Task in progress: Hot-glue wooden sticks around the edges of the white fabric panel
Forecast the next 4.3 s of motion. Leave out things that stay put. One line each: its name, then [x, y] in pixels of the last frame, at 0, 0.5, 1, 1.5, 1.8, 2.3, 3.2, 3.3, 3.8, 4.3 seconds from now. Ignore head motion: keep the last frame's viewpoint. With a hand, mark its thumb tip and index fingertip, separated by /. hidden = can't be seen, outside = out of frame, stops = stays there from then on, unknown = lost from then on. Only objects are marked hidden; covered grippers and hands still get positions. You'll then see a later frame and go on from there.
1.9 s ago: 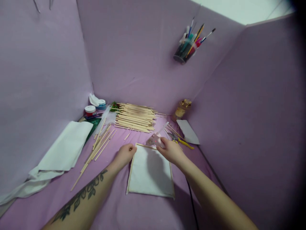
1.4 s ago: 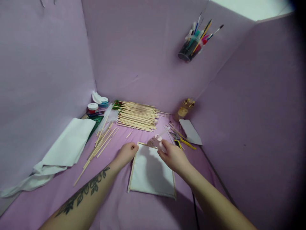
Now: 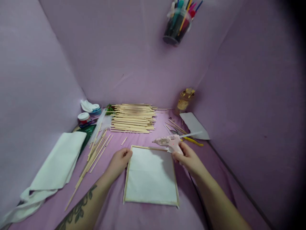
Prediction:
white fabric panel with wooden stick frame: [151, 175] [138, 188] [140, 193] stops
pink hot glue gun: [170, 142] [169, 147] [164, 153] stops
left hand: [133, 152]/[131, 158] [132, 150]/[132, 155] [132, 153]/[133, 156] [132, 153]/[132, 157] [132, 152]/[132, 156] [132, 153]/[133, 156] [145, 169]/[148, 167] [146, 169]/[149, 167] stops
right hand: [173, 152]/[172, 147] [171, 150]/[172, 154] [168, 156]/[169, 160] stops

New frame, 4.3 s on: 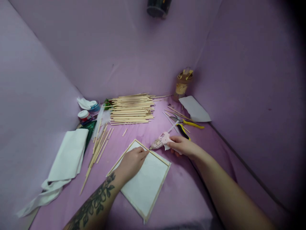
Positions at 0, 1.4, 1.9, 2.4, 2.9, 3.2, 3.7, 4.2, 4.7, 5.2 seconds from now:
left hand: [146, 156]/[151, 154] [147, 157]/[151, 154] [147, 156]/[152, 155] [147, 157]/[151, 155] [149, 159]/[154, 156] [150, 159]/[154, 156] [149, 159]/[154, 157] [150, 159]/[154, 156] [152, 161]/[155, 158] [152, 161]/[155, 158]

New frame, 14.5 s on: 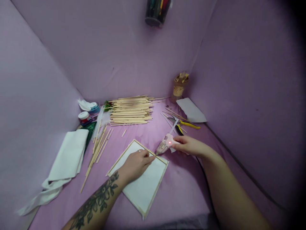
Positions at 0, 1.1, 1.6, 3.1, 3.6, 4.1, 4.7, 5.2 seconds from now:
white fabric panel with wooden stick frame: [139, 177] [139, 176] [139, 176] [140, 175] [136, 157] [130, 155] stops
pink hot glue gun: [167, 144] [169, 144] [169, 145] [183, 129] [174, 130] [168, 142] stops
left hand: [153, 162]/[156, 159] [153, 163]/[158, 159] [153, 163]/[157, 158] [127, 151]/[126, 152] [129, 135]/[129, 134] [156, 162]/[154, 161] stops
right hand: [170, 146]/[174, 150] [172, 147]/[176, 150] [172, 147]/[176, 150] [180, 135]/[179, 131] [174, 137]/[172, 134] [169, 149]/[172, 149] [166, 148]/[166, 148] [168, 149]/[168, 149]

